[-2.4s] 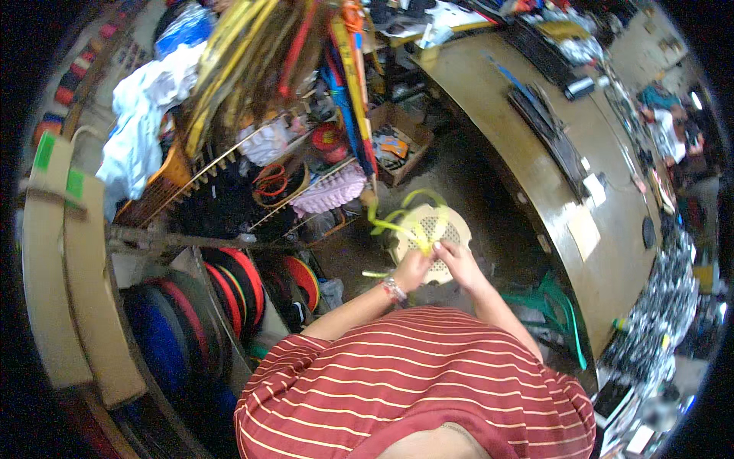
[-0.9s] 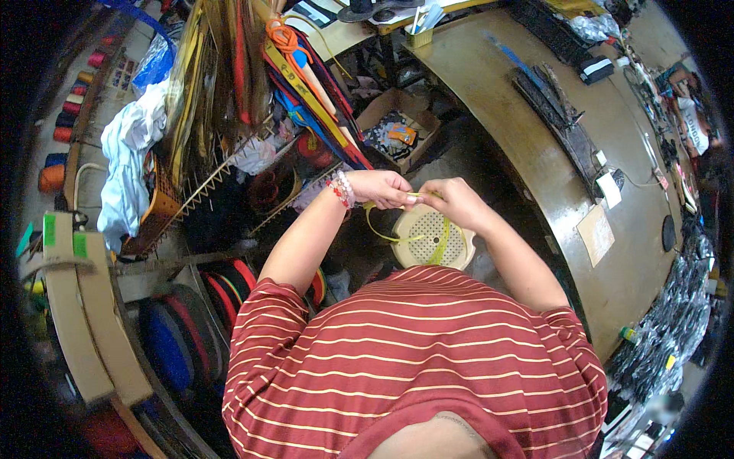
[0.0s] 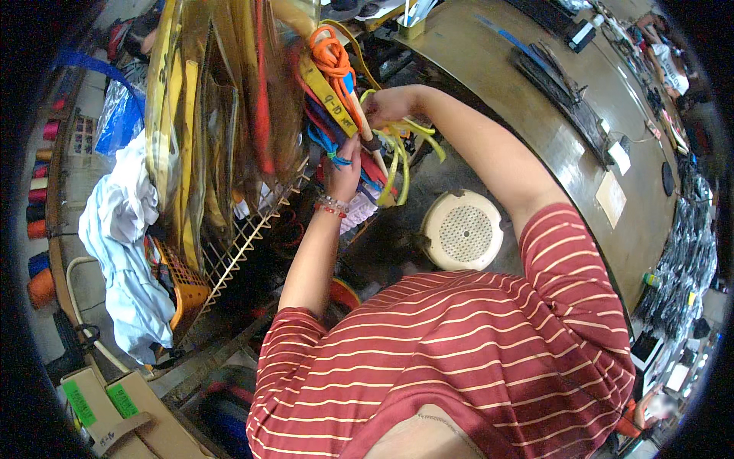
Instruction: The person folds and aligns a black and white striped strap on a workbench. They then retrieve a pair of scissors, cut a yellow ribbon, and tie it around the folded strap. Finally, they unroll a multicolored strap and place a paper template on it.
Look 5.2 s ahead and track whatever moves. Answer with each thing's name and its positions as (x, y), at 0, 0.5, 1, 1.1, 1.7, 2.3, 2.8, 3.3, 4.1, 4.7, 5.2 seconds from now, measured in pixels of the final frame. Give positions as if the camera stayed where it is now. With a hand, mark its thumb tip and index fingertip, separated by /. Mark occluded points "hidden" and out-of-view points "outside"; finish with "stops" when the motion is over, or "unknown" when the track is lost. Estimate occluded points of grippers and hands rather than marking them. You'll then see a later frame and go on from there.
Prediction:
yellow plastic ribbon strip: (417, 129) (420, 145) (428, 169) (463, 136) (478, 241) (440, 158) (438, 132) (428, 199) (471, 168) (594, 242) (637, 252)
yellow plastic ribbon strip: (393, 155) (396, 152) (381, 132) (379, 128) (384, 164) (381, 155) (375, 174) (378, 149) (385, 127) stops
left hand: (359, 146)/(355, 133) (359, 137)/(351, 127) (361, 145)/(353, 133) (361, 155)/(354, 145) (396, 169)/(404, 175) (374, 176)/(380, 169) (364, 164)/(376, 175) (375, 163)/(377, 158) (441, 179)/(454, 181) (590, 231)/(588, 217) (636, 245)/(637, 235)
right hand: (368, 134)/(362, 134) (376, 139)/(366, 138) (394, 139)/(394, 137) (399, 147)/(402, 146) (465, 227)/(476, 222) (392, 164)/(394, 161) (392, 178)/(385, 167) (376, 157)/(380, 163) (469, 167)/(454, 160) (594, 254)/(605, 235) (637, 258)/(633, 254)

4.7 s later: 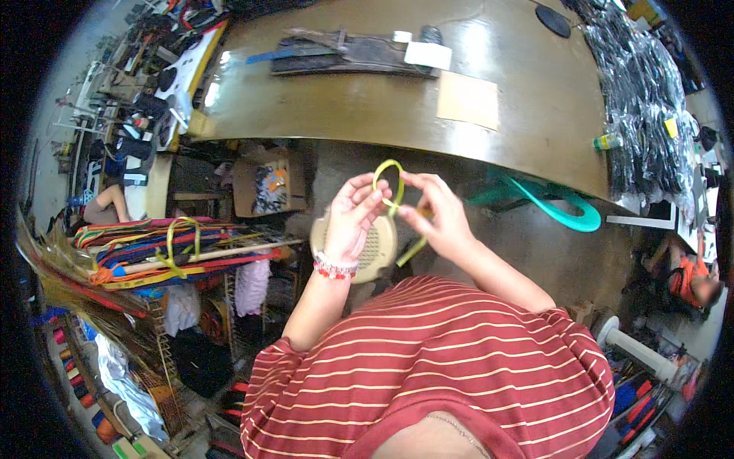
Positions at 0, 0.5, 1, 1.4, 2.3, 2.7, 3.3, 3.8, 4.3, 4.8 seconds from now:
yellow plastic ribbon strip: (396, 200) (497, 153) (417, 94) (340, 69) (326, 130) (336, 122) (348, 116) (456, 87) (205, 187) (158, 241)
yellow plastic ribbon strip: (178, 247) (178, 247) (178, 247) (178, 247) (178, 247) (178, 247) (178, 247) (178, 247) (171, 249) (174, 261)
thin yellow plastic ribbon strand: hidden hidden hidden hidden hidden hidden hidden (295, 203) (243, 231) (187, 251)
left hand: (377, 193)/(372, 177) (484, 146)/(476, 133) (413, 95)/(408, 87) (339, 70)/(344, 64) (328, 134)/(330, 121) (333, 134)/(334, 122) (333, 125)/(335, 122) (283, 201)/(279, 203) (176, 263)/(174, 258) (169, 273)/(161, 271)
right hand: (401, 215)/(404, 180) (498, 163)/(495, 158) (427, 100)/(427, 102) (341, 83)/(346, 81) (340, 136)/(341, 135) (345, 129)/(344, 131) (352, 122)/(349, 123) (482, 77)/(474, 47) (208, 188)/(205, 192) (166, 252)/(165, 251)

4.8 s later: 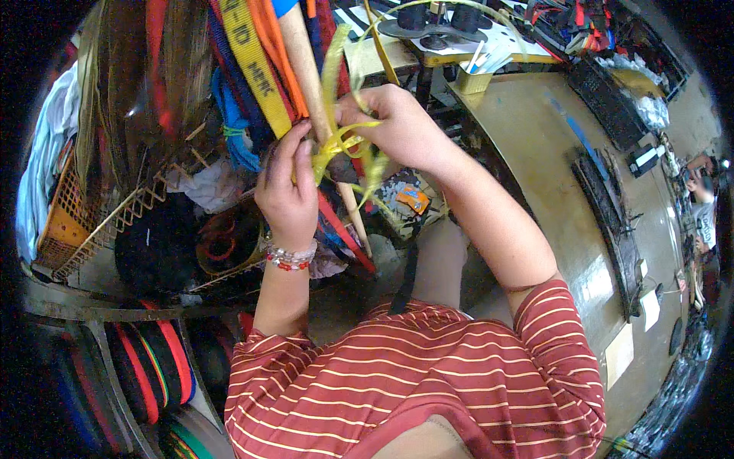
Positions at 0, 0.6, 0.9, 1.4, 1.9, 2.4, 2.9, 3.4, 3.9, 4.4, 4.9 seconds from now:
yellow plastic ribbon strip: (361, 98) (409, 150) (388, 294) (374, 212) (362, 248) (371, 144) (385, 171) (599, 245) (582, 328) (590, 326) (603, 307)
thin yellow plastic ribbon strand: (372, 172) (355, 143) (366, 202) (357, 178) (342, 194) (333, 187) (318, 188) (360, 194) hidden hidden hidden
left hand: (303, 145)/(301, 126) (286, 159)/(288, 161) (336, 200)/(366, 212) (388, 219)/(387, 202) (320, 226)/(344, 237) (316, 204)/(325, 184) (302, 184)/(305, 172) (399, 270)/(395, 258) (422, 260)/(413, 255) (423, 247)/(413, 242) (560, 283)/(581, 270)
right hand: (348, 123)/(342, 118) (374, 138)/(376, 129) (405, 272)/(404, 261) (387, 204)/(390, 185) (372, 227)/(354, 205) (347, 174)/(344, 202) (343, 181)/(351, 185) (578, 250)/(576, 243) (579, 348)/(588, 330) (584, 343)/(595, 327) (592, 311)/(591, 305)

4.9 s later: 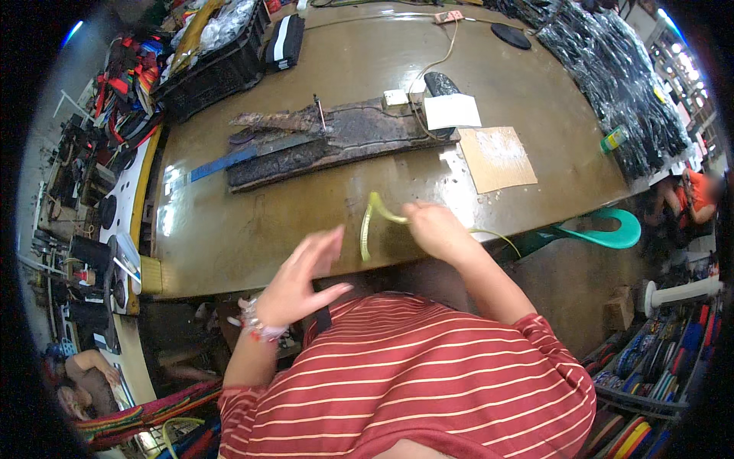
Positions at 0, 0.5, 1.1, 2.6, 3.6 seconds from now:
yellow plastic ribbon strip: (407, 219) (243, 203) (254, 163) (243, 171) (193, 154)
stack of black and white striped straps: (283, 41) (283, 41) (283, 41) (284, 50) (364, 222)
left hand: (347, 292)/(341, 252) (226, 216)/(230, 205) (235, 172)/(232, 160) (226, 177)/(236, 171) (335, 220)/(308, 149)
right hand: (412, 221)/(407, 213) (381, 104)/(396, 88) (378, 92)/(382, 81) (276, 46)/(282, 50) (402, 229)/(373, 173)

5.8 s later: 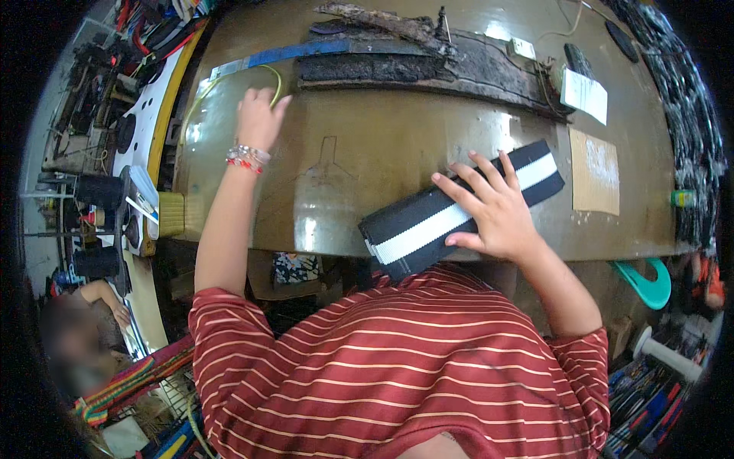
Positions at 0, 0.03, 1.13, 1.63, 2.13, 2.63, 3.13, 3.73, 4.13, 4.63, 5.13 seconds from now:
yellow plastic ribbon strip: (235, 71) (235, 71) (435, 375) (419, 301) (492, 222) (494, 203) (539, 264) (516, 204) (508, 200) (506, 233) (534, 257)
stack of black and white striped straps: (461, 211) (461, 210) (479, 204) stops
left hand: (292, 93)/(275, 93) (286, 97)/(271, 99) (347, 386)/(341, 374) (395, 295)/(382, 288) (425, 167)/(420, 158) (506, 236)/(506, 229) (515, 240)/(523, 228) (516, 221)/(521, 204) (492, 204)/(498, 196) (508, 233)/(516, 228) (516, 246)/(523, 240)
right hand: (446, 242)/(443, 179) (447, 242)/(443, 180) (468, 399)/(476, 377) (448, 301)/(453, 307) (506, 234)/(512, 241) (519, 226)/(519, 222) (451, 175)/(460, 172) (503, 217)/(504, 211) (505, 208)/(507, 202) (514, 213)/(514, 211) (508, 238)/(508, 227)

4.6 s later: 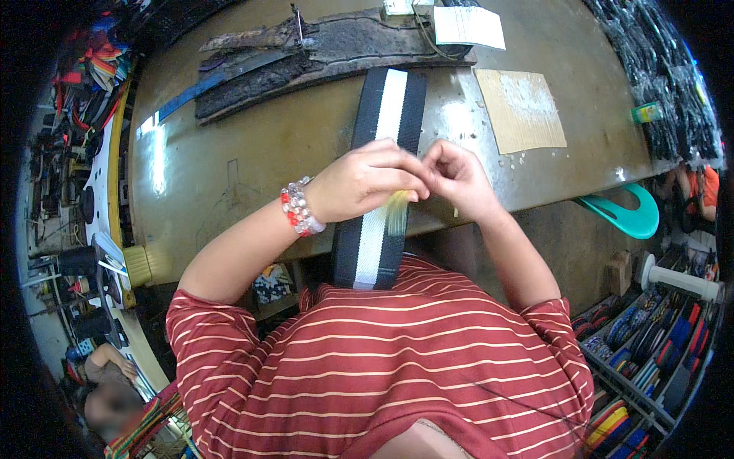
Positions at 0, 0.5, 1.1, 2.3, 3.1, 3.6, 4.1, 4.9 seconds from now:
yellow plastic ribbon strip: (400, 203) (442, 220) (426, 180) (401, 188) (502, 253) (590, 95) (598, 27) (664, 130)
stack of black and white striped straps: (380, 178) (380, 178) (380, 178) (388, 182) (488, 243) (598, 105) (608, 40) (663, 142)
left hand: (405, 202)/(414, 194) (421, 213)/(428, 205) (411, 198)/(416, 190) (360, 234)/(334, 190) (418, 230)/(395, 132) (575, 73)/(573, 54) (411, 166)/(417, 154) (481, 205)/(522, 211)
right hand: (418, 178)/(419, 176) (417, 206)/(415, 195) (431, 185)/(427, 192) (428, 76)/(434, 82) (566, 268)/(555, 230) (609, 152)/(609, 151) (621, 54)/(631, 78) outside

